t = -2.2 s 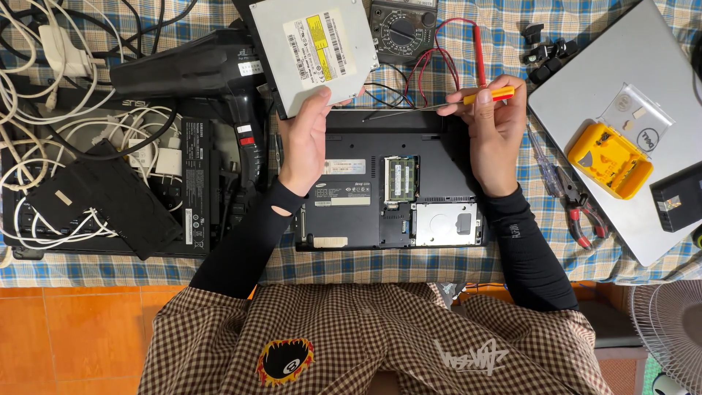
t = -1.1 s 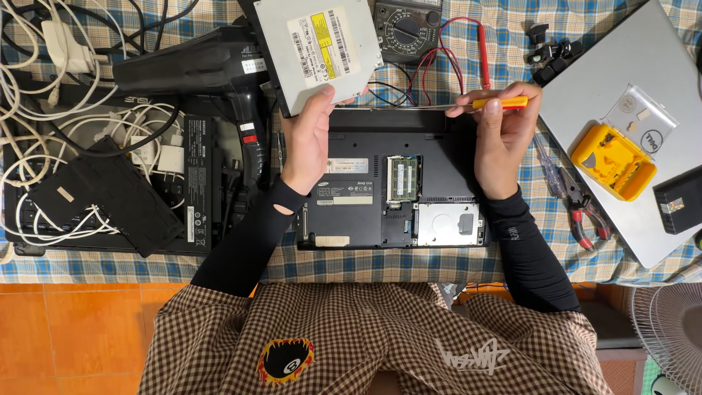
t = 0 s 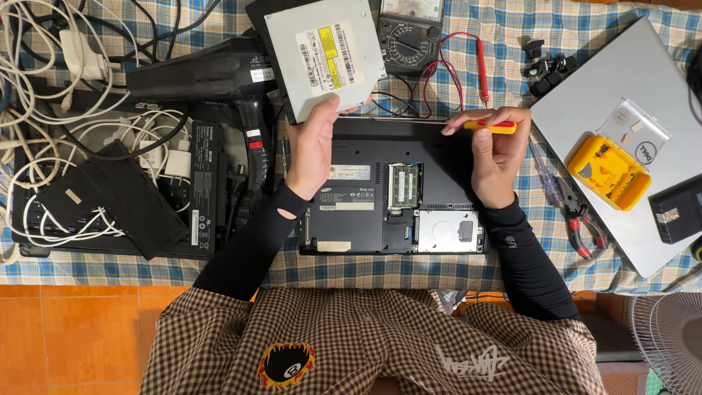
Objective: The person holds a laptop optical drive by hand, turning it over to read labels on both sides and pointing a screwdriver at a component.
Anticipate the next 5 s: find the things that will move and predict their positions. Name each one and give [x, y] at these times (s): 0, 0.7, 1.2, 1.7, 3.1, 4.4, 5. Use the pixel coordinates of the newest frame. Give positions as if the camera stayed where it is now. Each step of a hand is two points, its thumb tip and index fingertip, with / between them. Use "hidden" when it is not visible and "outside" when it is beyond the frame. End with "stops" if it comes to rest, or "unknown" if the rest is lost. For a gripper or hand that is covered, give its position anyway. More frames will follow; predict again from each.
silver laptop optical drive: [325, 59] [324, 56] [347, 77] [359, 81] [367, 85] stops
yellow and red screwdriver: [444, 122] [485, 118] [499, 135] [495, 137] [498, 136] [495, 141] [494, 141]
left hand: [330, 100]/[335, 76] [335, 100]/[337, 77] [349, 113]/[365, 106] [359, 123]/[375, 114] [363, 129]/[374, 115] [369, 130]/[343, 155] [368, 132]/[344, 157]
right hand: [479, 127]/[491, 119] [531, 119]/[535, 118] [573, 145]/[580, 137] [583, 139]/[570, 137] [569, 133]/[575, 127] [560, 134]/[567, 130] [560, 137]/[566, 132]

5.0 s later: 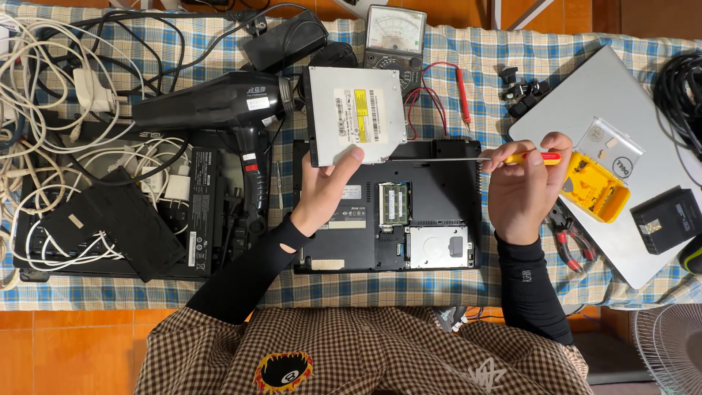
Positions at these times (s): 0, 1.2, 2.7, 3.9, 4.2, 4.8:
left hand: [357, 154]/[336, 178] [358, 152]/[363, 149] stops
right hand: [535, 153]/[540, 149] [532, 156]/[541, 152] [530, 152]/[540, 147] [536, 144]/[541, 139] [534, 146]/[538, 141] [528, 139]/[527, 138]

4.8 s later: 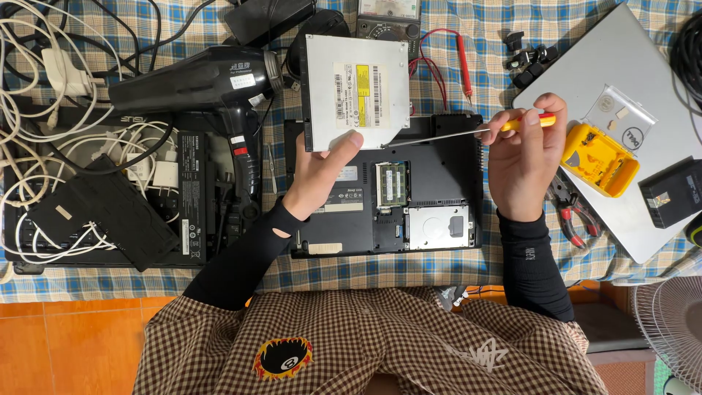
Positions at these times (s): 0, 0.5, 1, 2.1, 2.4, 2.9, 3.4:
yellow and red screwdriver: [472, 133] [461, 131] [461, 133] [464, 137] [466, 140] stops
left hand: [356, 141]/[362, 127] [356, 141]/[363, 127] [355, 140]/[363, 127] [346, 127]/[362, 113] stops
right hand: [533, 114]/[533, 112] [518, 108]/[512, 106] [519, 107]/[511, 113] [514, 140]/[540, 120] [522, 139]/[540, 124] [518, 142]/[542, 113] [515, 145]/[538, 114]

